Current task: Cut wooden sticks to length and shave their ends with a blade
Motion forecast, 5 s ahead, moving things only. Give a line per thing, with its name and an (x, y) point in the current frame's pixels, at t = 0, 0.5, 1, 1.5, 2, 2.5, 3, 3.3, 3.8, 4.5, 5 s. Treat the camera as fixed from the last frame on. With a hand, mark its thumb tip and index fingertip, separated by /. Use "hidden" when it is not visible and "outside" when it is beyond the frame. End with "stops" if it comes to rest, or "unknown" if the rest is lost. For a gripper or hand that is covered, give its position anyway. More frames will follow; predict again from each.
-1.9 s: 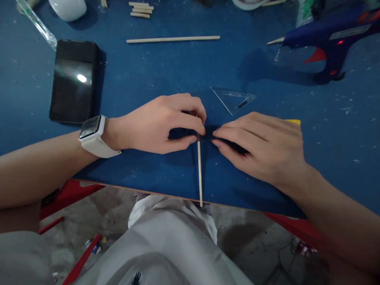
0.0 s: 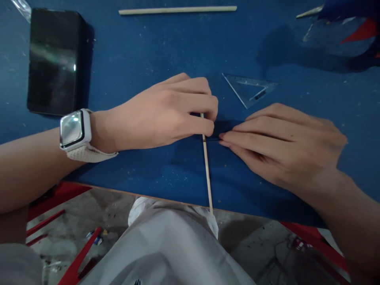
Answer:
yellow and black utility knife: (261, 139) (253, 136) (268, 136) (268, 137) (266, 138) (258, 141) (261, 140) (263, 140) (262, 139) (259, 138) (273, 137)
right hand: (226, 133)/(216, 140) (213, 134)/(206, 141) (232, 133)/(223, 135) (230, 135)/(225, 136) (234, 136)/(222, 139) (222, 133)/(220, 145) (221, 134)/(221, 143) (225, 133)/(226, 141) (226, 132)/(221, 143) (225, 135)/(217, 136) (240, 137)/(233, 138)

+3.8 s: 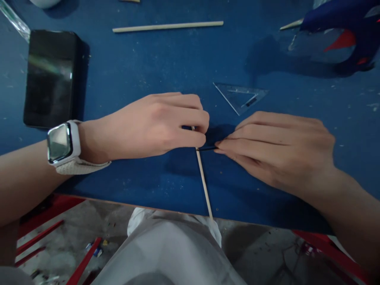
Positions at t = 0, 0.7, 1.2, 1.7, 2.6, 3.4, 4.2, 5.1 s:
yellow and black utility knife: (255, 145) (252, 145) (266, 143) (263, 142) (252, 137) (254, 142) (263, 137) (261, 139)
left hand: (194, 130)/(189, 143) (203, 136)/(195, 141) (202, 135)/(194, 145) (197, 135)/(194, 146) (201, 135)/(191, 142) (203, 137)/(191, 144) (201, 137)/(192, 146) (202, 132)/(194, 146)
right hand: (220, 139)/(216, 150) (219, 141)/(211, 143) (234, 143)/(227, 144) (225, 141)/(224, 142) (207, 144)/(202, 152) (219, 141)/(212, 151) (230, 139)/(223, 145) (230, 137)/(221, 144)

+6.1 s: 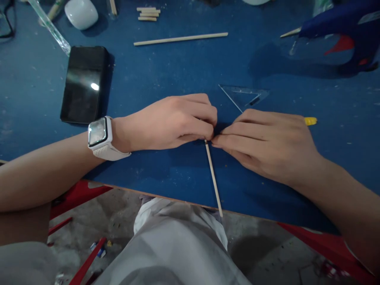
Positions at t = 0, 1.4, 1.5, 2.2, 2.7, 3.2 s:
yellow and black utility knife: (255, 132) (268, 132) (267, 131) (268, 135) (270, 134) (266, 135)
left hand: (212, 134)/(203, 143) (203, 131)/(205, 143) (202, 131)/(206, 144) (206, 131)/(205, 142) stops
right hand: (218, 136)/(211, 143) (231, 135)/(225, 142) (230, 134)/(225, 141) (232, 135)/(225, 142) (231, 135)/(226, 141) (229, 134)/(224, 140)

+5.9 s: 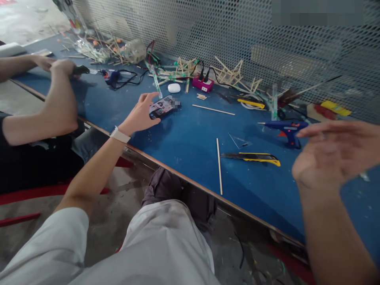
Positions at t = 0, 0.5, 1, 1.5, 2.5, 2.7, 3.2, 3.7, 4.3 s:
left hand: (162, 123)/(160, 96) (158, 119)/(160, 108) (159, 119)/(164, 111) (156, 118)/(155, 106) (169, 129)/(165, 120) (169, 129)/(165, 119) (169, 128)/(165, 119) (155, 119)/(150, 111) (154, 124)/(149, 114)

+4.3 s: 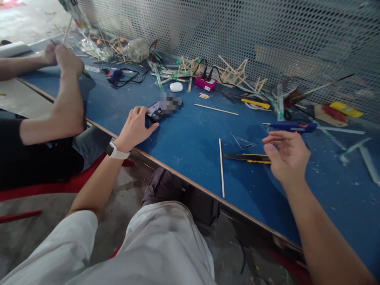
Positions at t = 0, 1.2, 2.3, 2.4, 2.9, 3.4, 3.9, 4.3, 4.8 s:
left hand: (155, 123)/(150, 113) (162, 123)/(159, 109) (169, 124)/(164, 110) (169, 123)/(164, 109) (218, 141)/(226, 147) (203, 126)/(211, 120) (178, 111)/(178, 89) (202, 126)/(209, 123) (223, 149)/(218, 154)
right hand: (260, 143)/(267, 133) (260, 142)/(266, 134) (261, 143)/(267, 134) (261, 143)/(266, 134) (237, 160)/(232, 153) (238, 161)/(232, 158) (237, 160)/(232, 157) (238, 160)/(232, 157) (240, 157)/(238, 160)

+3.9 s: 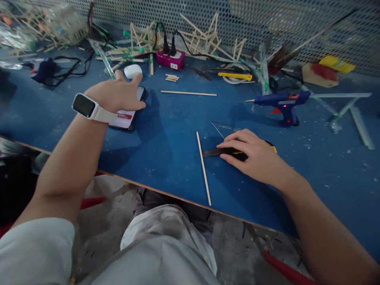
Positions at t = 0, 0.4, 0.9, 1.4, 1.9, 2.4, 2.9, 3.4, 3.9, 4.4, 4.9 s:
long thin wooden stick: (204, 168) (204, 168) (209, 170) (218, 162) (212, 168) (213, 168) (214, 171) (213, 170) (213, 171) (210, 169) (208, 170)
left hand: (145, 104)/(139, 75) (175, 119)/(184, 112) (203, 143)/(198, 149) (206, 139)/(201, 145) (206, 142)/(203, 151) (207, 143)/(203, 150) (207, 146)/(204, 154) (208, 147)/(203, 153) (208, 148)/(199, 153) (207, 148)/(199, 155) (205, 151)/(197, 155)
right hand: (220, 152)/(215, 148) (222, 152)/(215, 149) (223, 149)/(221, 151) (222, 151)/(220, 157) (221, 149)/(213, 149) (223, 149)/(213, 151) (224, 149)/(217, 151) (217, 149)/(207, 154) (213, 149)/(209, 153) (220, 149)/(217, 152) (226, 152)/(219, 154)

